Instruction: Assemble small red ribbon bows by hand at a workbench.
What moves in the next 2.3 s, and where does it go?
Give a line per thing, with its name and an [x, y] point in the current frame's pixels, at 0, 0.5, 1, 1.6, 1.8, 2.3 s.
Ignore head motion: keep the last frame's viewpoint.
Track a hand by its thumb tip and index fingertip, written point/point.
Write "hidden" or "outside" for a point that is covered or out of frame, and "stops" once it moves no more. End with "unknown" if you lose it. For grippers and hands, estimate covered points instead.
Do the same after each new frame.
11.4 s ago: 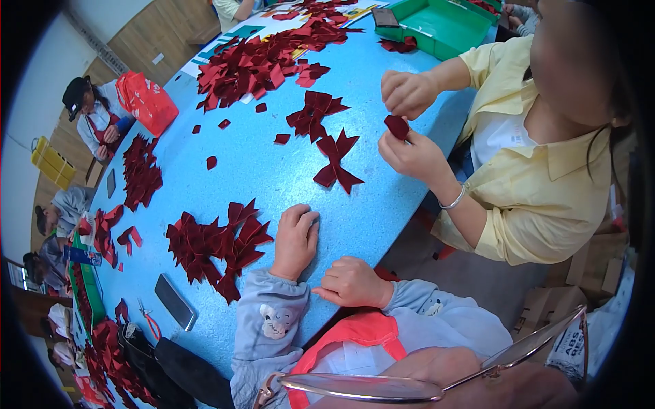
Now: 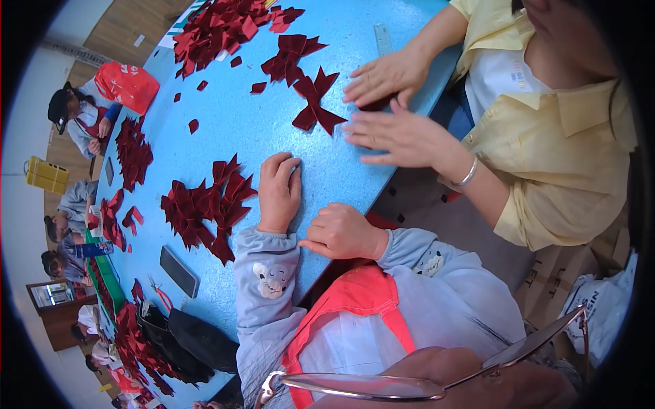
right hand: [307, 244]/[323, 240] [307, 245]/[325, 240] [307, 245]/[326, 240] [314, 241]/[333, 237] [316, 237]/[333, 234] [319, 183]/[321, 176]

